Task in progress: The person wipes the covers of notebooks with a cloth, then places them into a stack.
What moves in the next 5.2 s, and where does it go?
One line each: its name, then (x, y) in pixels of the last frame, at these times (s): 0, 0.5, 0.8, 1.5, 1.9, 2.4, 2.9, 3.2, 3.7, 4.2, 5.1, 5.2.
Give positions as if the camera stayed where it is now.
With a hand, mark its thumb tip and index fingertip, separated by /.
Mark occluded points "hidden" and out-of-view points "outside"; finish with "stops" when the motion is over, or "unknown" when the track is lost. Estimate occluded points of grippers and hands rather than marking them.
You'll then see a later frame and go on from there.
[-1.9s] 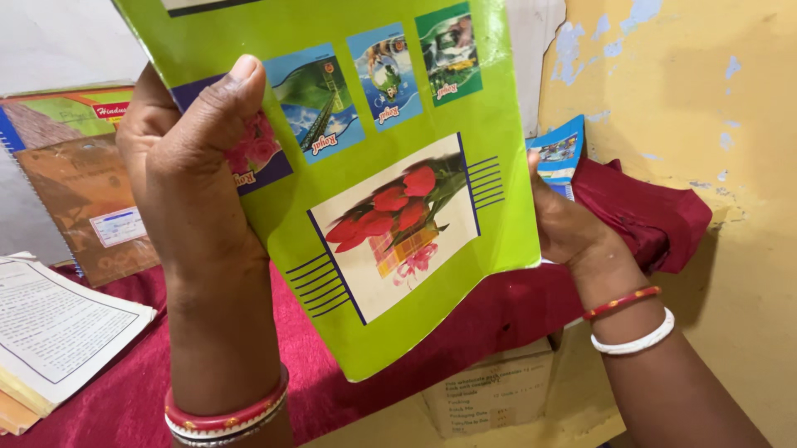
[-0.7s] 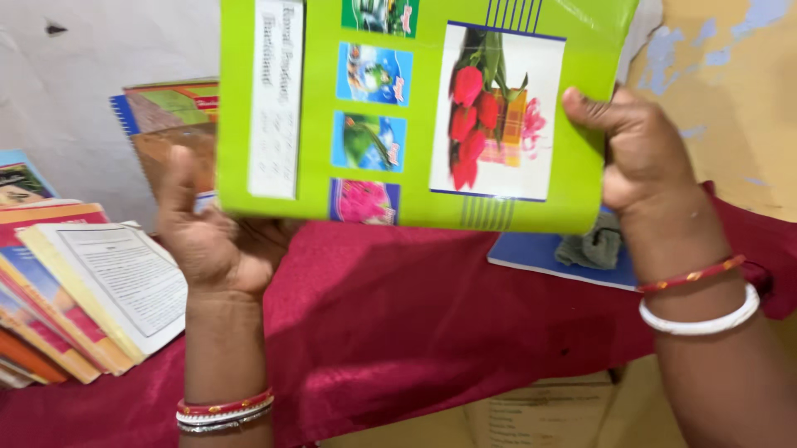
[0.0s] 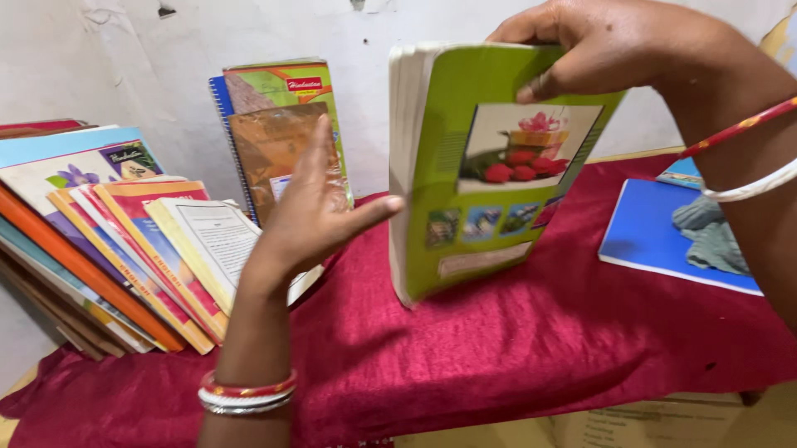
green notebook with pink roses: (486, 174) (445, 164) (365, 150) (336, 140) (229, 147) (182, 243) (181, 247) (151, 211) (147, 228) (178, 254) (136, 250) (135, 252)
bunch of thin textbooks and papers: (187, 261) (187, 261) (187, 261) (187, 261) (187, 261) (187, 261) (13, 256) outside (139, 340) (4, 236) (139, 351) (139, 351)
left hand: (400, 208)/(320, 115) (420, 122)/(397, 105) (346, 106)/(329, 96) (305, 129)/(290, 129) (155, 154)/(173, 153) (139, 232)/(84, 234) (150, 232)/(105, 242) (134, 191)/(68, 176) (114, 240)/(46, 210) (154, 247)/(13, 255) (107, 223)/outside (109, 234)/outside
right hand: (517, 99)/(481, 68) (470, 80)/(445, 46) (410, 151)/(412, 108) (389, 164)/(373, 134) (317, 145)/(303, 133) (213, 203)/(201, 218) (204, 227)/(198, 240) (194, 186)/(181, 195) (179, 183)/(166, 196) (202, 208)/(199, 219) (163, 200)/(155, 203) (161, 199)/(155, 206)

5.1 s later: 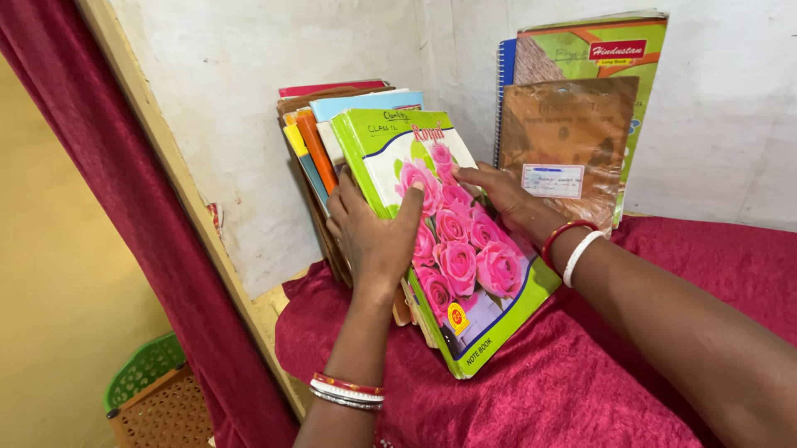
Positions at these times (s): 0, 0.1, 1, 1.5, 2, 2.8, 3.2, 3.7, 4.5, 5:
green notebook with pink roses: (446, 236) (443, 237) (626, 385) stops
left hand: (420, 188)/(340, 170) (417, 197)/(354, 175) (497, 156)/(430, 80) outside outside unknown
right hand: (458, 171)/(448, 169) (457, 169)/(447, 172) (518, 165)/(531, 154) outside outside unknown

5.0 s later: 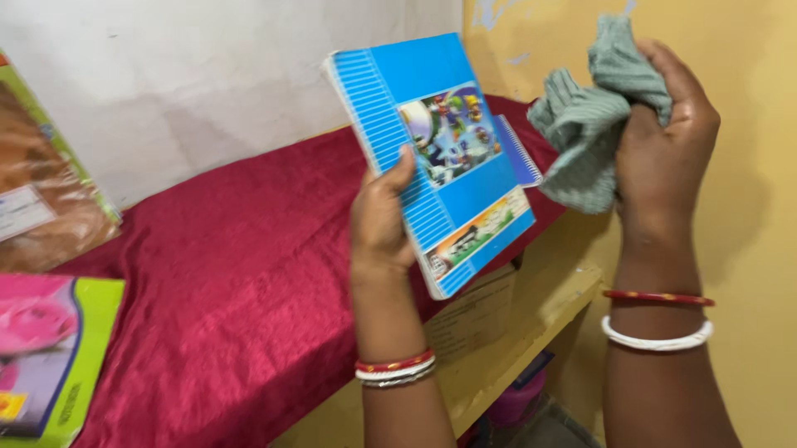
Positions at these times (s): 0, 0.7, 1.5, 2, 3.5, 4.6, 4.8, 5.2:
blue Super Mario notebook: (436, 159) (411, 128) (425, 146) (449, 140) (515, 137) (447, 99) (439, 105) (648, 9)
grey-green cloth: (595, 122) (491, 128) (506, 77) (577, 51) (588, 52) (507, 190) (618, 98) (588, 93)
left hand: (408, 149)/(425, 130) (388, 132)/(398, 108) (399, 159)/(401, 141) (416, 154)/(421, 136) (468, 160)/(471, 127) (394, 114)/(401, 97) (391, 116)/(398, 102) (540, 149)/(504, 56)
right hand: (629, 108)/(624, 49) (514, 135)/(509, 63) (532, 124)/(545, 54) (601, 78)/(626, 29) (633, 67)/(647, 11) (547, 177)/(517, 162) (640, 106)/(633, 73) (515, 114)/(553, 40)

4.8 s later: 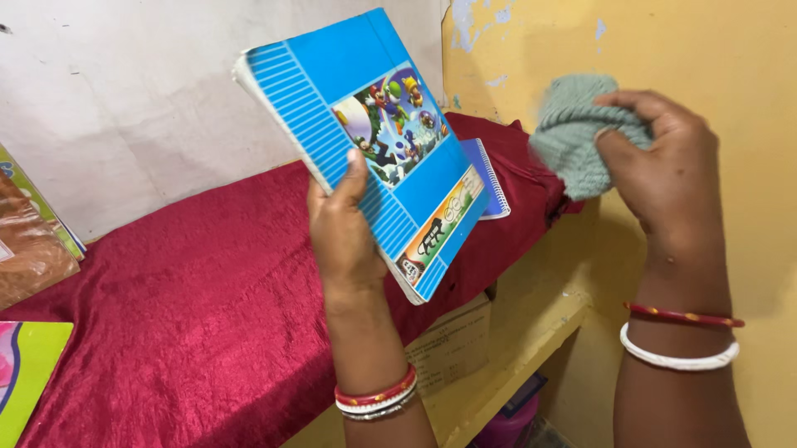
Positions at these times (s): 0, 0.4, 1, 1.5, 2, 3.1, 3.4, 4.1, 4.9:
blue Super Mario notebook: (380, 149) (498, 97) (517, 178) (477, 187) (441, 177) (495, 207) (488, 214) (447, 169) (383, 134)
grey-green cloth: (583, 131) (534, 135) (596, 112) (641, 95) (506, 142) (638, 75) (568, 73) (539, 110) (582, 132)
left hand: (354, 150)/(364, 134) (505, 181)/(466, 90) (439, 185)/(447, 162) (419, 176)/(420, 143) (392, 165)/(392, 137) (461, 205)/(462, 160) (466, 214)/(468, 162) (410, 168)/(408, 135) (327, 154)/(321, 122)
right hand: (608, 137)/(600, 104) (472, 151)/(510, 76) (602, 123)/(583, 80) (619, 99)/(665, 59) (534, 181)/(524, 145) (634, 97)/(656, 47) (598, 117)/(623, 58) (549, 144)/(547, 97) (611, 169)/(600, 128)

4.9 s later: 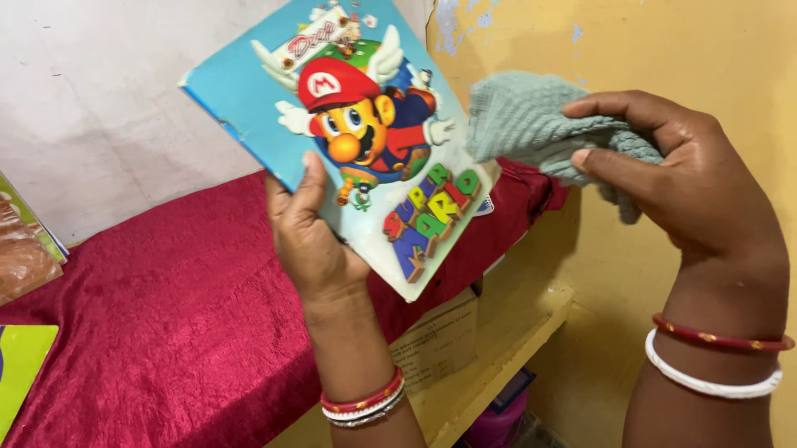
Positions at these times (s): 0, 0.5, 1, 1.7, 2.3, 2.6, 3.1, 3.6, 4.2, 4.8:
blue Super Mario notebook: (361, 137) (358, 146) (397, 147) (519, 167) (427, 178) (421, 161) (476, 176) (492, 200) (391, 127) (370, 108)
grey-green cloth: (554, 131) (575, 133) (541, 93) (625, 107) (656, 74) (523, 128) (579, 85) (610, 83) (536, 112) (564, 115)
left hand: (306, 158)/(300, 127) (316, 166)/(312, 137) (355, 154)/(357, 129) (418, 139)/(396, 111) (387, 162)/(408, 155) (381, 165)/(400, 156) (440, 190)/(457, 180) (462, 217)/(473, 191) (367, 159)/(383, 151) (380, 161)/(382, 143)
right hand: (582, 166)/(571, 126) (588, 159)/(582, 121) (549, 134)/(558, 87) (569, 132)/(572, 57) (649, 94)/(692, 37) (536, 167)/(535, 128) (568, 128)/(577, 81) (596, 109)/(615, 59) (547, 154)/(540, 114) (565, 131)/(568, 99)

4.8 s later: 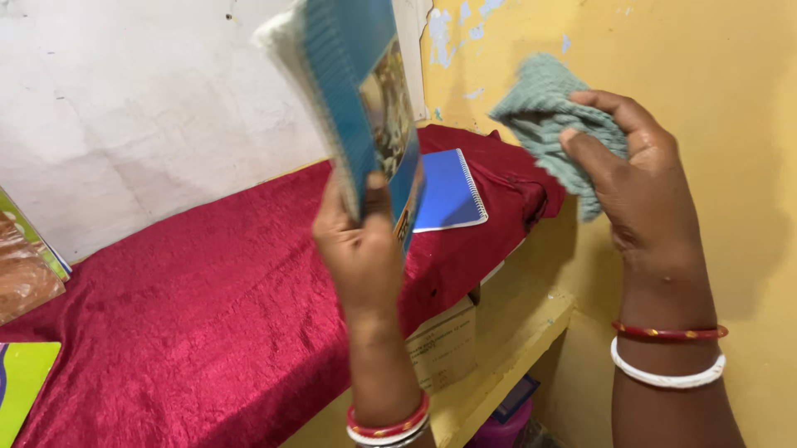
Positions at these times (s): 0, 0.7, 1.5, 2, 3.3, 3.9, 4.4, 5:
blue Super Mario notebook: (367, 118) (536, 161) (485, 266) (480, 250) (435, 196) (449, 203) (473, 215) (455, 191)
grey-green cloth: (558, 122) (537, 50) (497, 272) (538, 286) (559, 110) (474, 111) (589, 101) (521, 97)
left hand: (378, 169)/(379, 152) (500, 201)/(505, 142) (403, 196)/(455, 198) (412, 212)/(433, 183) (395, 210)/(391, 168) (417, 197)/(408, 153) (451, 220)/(452, 163) (426, 196)/(414, 145)
right hand: (559, 138)/(561, 106) (550, 157)/(548, 118) (585, 323)/(554, 302) (632, 331)/(601, 254) (575, 128)/(570, 92) (532, 148)/(519, 115) (615, 110)/(619, 69) (555, 140)/(549, 105)

